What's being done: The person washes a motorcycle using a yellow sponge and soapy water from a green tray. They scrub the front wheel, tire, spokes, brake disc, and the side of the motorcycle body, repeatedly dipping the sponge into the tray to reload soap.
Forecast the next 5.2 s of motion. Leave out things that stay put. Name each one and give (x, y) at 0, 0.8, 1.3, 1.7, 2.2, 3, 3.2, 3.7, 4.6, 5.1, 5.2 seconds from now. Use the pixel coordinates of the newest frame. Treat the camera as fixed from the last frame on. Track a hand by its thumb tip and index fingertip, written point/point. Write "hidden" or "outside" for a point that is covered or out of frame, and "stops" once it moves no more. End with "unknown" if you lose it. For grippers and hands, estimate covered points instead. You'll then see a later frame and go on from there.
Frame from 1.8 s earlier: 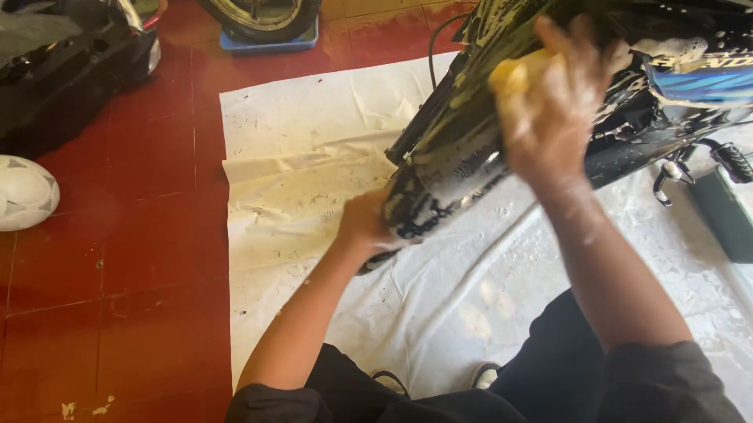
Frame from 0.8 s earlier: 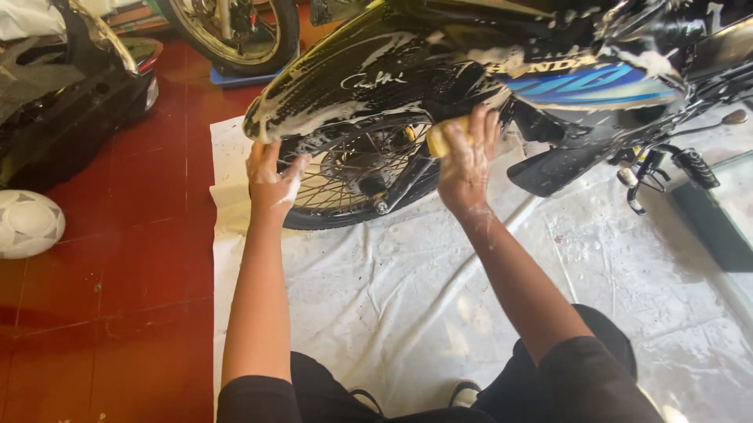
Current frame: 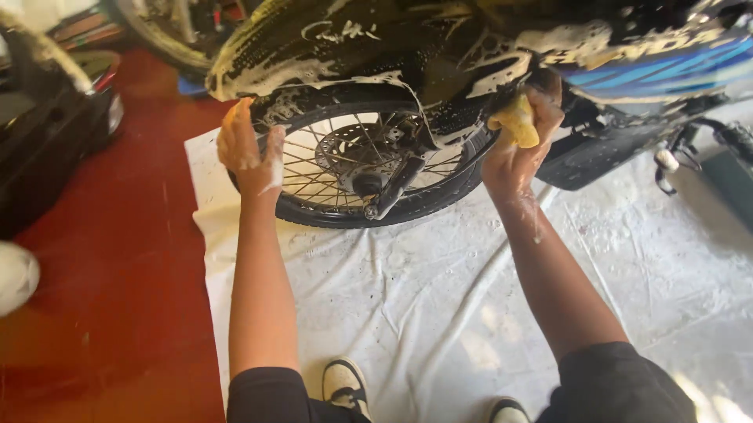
yellow sponge: (516, 120) (528, 61) (486, 90) (466, 118) (454, 123) (468, 76) (465, 106) (451, 104) (395, 156) (419, 138) (393, 147)
motorcycle front wheel: (359, 155) (344, 132) stops
left hand: (284, 126)/(250, 100) (312, 103)/(276, 87) (396, 123)/(373, 102) (392, 126)/(374, 117) (394, 123)/(377, 118) (408, 129)/(393, 107) (414, 127)/(394, 104) (412, 124)/(404, 109) (381, 146)/(384, 143) (364, 155)/(366, 154) (362, 152)/(363, 151)
right hand: (515, 127)/(519, 96) (516, 83)/(528, 36) (479, 96)/(476, 95) (472, 118)/(465, 140) (461, 106)/(479, 100) (473, 96)/(487, 99) (464, 103)/(453, 102) (452, 102)/(449, 89) (404, 163)/(403, 151) (419, 148)/(410, 148) (396, 156)/(392, 147)

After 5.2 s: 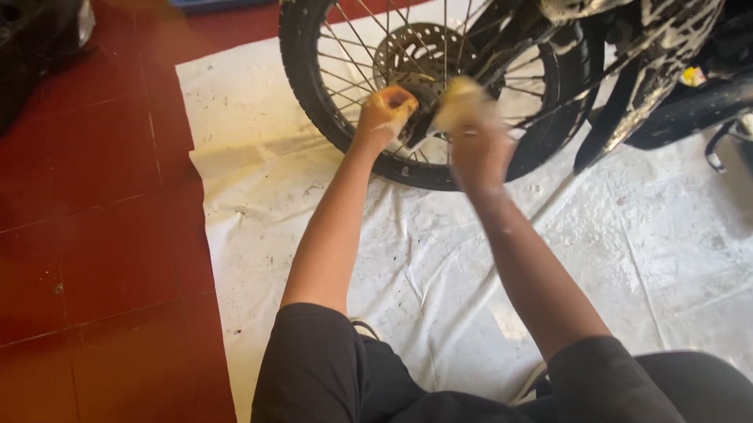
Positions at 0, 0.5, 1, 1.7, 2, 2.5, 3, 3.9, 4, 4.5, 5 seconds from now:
yellow sponge: (460, 102) (459, 153) (454, 201) (349, 179) (357, 175) (387, 139) (328, 152) (331, 192) (342, 169) (337, 191) (350, 203)
motorcycle front wheel: (432, 66) (439, 85) (437, 100) (423, 129) (426, 133) (434, 128) (429, 118) (435, 126) stops
left hand: (409, 106)/(410, 105) (336, 43)/outside (318, 88)/(296, 47) (342, 129)/(326, 96) (340, 126)/(328, 119) (310, 114)/(317, 105) (277, 127)/(293, 114) (291, 130)/(300, 120) (295, 132)/(303, 122) (286, 133)/(304, 126) (278, 132)/(298, 141)
right hand: (460, 113)/(461, 102) (461, 164)/(453, 151) (456, 210)/(453, 195) (361, 182)/(359, 171) (354, 177)/(358, 166) (377, 143)/(380, 154) (342, 160)/(337, 152) (337, 200)/(324, 197) (336, 177)/(329, 176) (349, 202)/(339, 202) (359, 203)/(350, 205)

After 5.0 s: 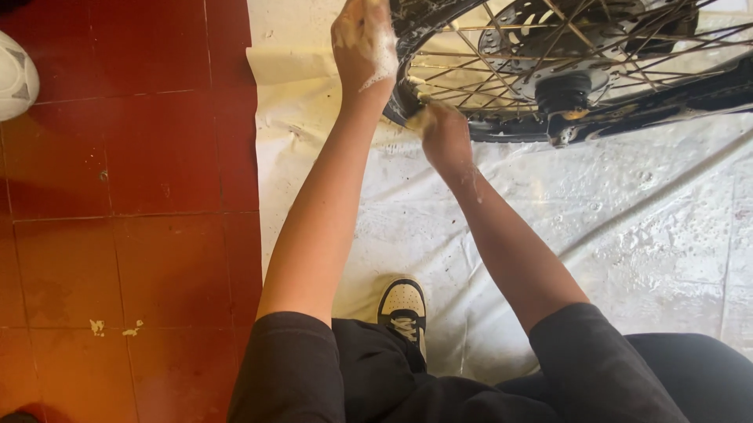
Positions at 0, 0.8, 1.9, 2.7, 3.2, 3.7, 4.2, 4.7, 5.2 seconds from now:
yellow sponge: (419, 119) hidden outside outside outside (727, 286) (706, 270) hidden hidden
motorcycle front wheel: (571, 42) (587, 94) stops
tan washcloth: hidden hidden hidden outside outside outside outside (722, 251) outside
left hand: (370, 1)/(388, 22) (674, 124)/(621, 143) outside outside/(743, 251) outside/(745, 257) outside/(752, 269) (691, 287)/(690, 256) (685, 267)/(673, 264) (707, 248)/(721, 235)
right hand: (429, 122)/(418, 122) (508, 164)/(503, 164) outside outside outside (732, 309)/(720, 300) (727, 272)/(752, 260) (680, 263)/(692, 238) (710, 248)/(722, 243)

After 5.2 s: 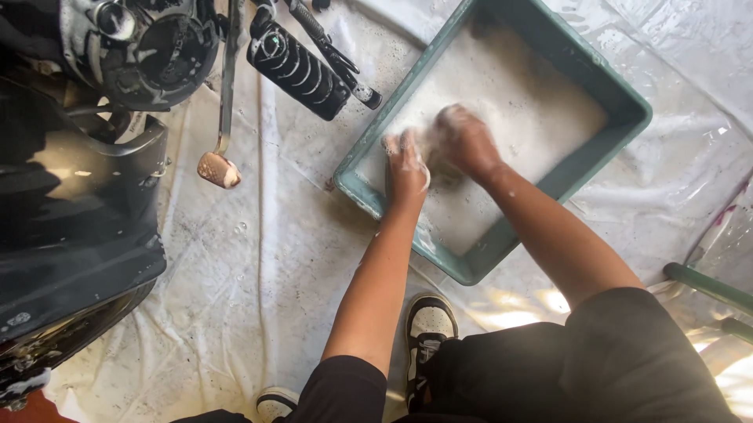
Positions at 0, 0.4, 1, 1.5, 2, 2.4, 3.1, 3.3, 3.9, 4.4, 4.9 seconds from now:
yellow sponge: hidden hidden hidden (439, 153) (437, 145) (408, 148) (475, 117) (396, 171) (107, 371) outside outside
motorcycle front wheel: (47, 343) (47, 343) (47, 343) (47, 343) (47, 343) (47, 343) (47, 343) (47, 343) outside outside outside
tan washcloth: (437, 126) (438, 117) (472, 132) (465, 138) (479, 100) (479, 100) (479, 100) (479, 100) hidden hidden hidden
left hand: (414, 154)/(409, 135) (440, 162)/(427, 124) (442, 157)/(441, 153) (445, 155)/(438, 144) (431, 136)/(425, 127) (395, 186)/(394, 159) (104, 385)/(109, 378) (12, 411)/(17, 419) outside outside outside
right hand: (438, 134)/(438, 121) (437, 163)/(439, 140) (452, 134)/(464, 122) (459, 135)/(459, 110) (447, 137)/(437, 110) (415, 117)/(388, 129) (434, 80)/(446, 109) (468, 80)/(471, 88) (68, 373)/(95, 354) outside outside

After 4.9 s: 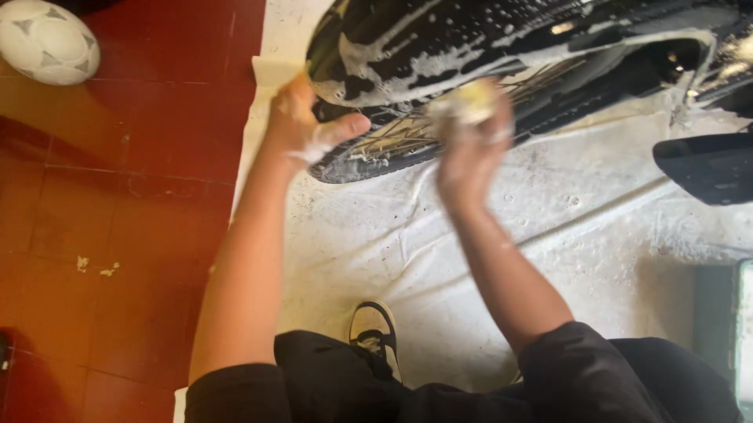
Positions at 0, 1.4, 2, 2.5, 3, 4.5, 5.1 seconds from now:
yellow sponge: (468, 103) (374, 153) (374, 161) (399, 156) (439, 181) (500, 179) (544, 168)
motorcycle front wheel: (459, 112) (420, 87) (443, 81) (436, 65) (415, 64) (458, 83) (489, 63)
left hand: (368, 126)/(355, 77) (311, 68)/(318, 71) (292, 60)/(308, 41) (279, 60)/(300, 38) (258, 62)/(282, 34) (423, 146)/(427, 106) (468, 175)/(435, 96)
right hand: (453, 98)/(471, 85) (380, 165)/(375, 163) (377, 167)/(374, 153) (423, 159)/(411, 153) (437, 178)/(440, 182) (518, 179)/(517, 179) (558, 168)/(553, 174)

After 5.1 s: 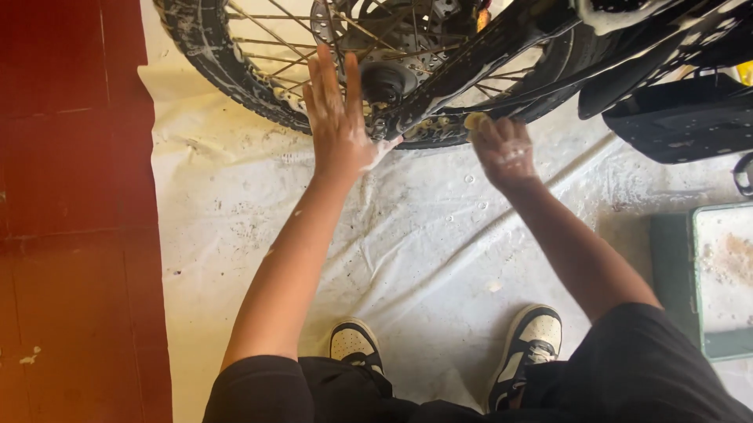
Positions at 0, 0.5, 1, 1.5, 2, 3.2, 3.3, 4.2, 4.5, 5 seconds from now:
yellow sponge: (475, 122) (532, 78) outside outside (580, 45) (473, 58) (447, 64) outside (591, 56) outside
left hand: (402, 142)/(347, 60) (443, 158)/(443, 148) (530, 99)/(540, 82) (516, 95)/(522, 100) (492, 97)/(498, 88) (410, 108)/(421, 82) (405, 107)/(416, 82) (540, 106)/(544, 73) (536, 69)/(546, 51) (583, 91)/(607, 50)
right hand: (488, 119)/(485, 126) (548, 87)/(539, 82) (731, 47)/outside outside (598, 44)/(615, 34) (471, 77)/(491, 66) (441, 85)/(456, 68) outside (618, 32)/outside (694, 61)/outside

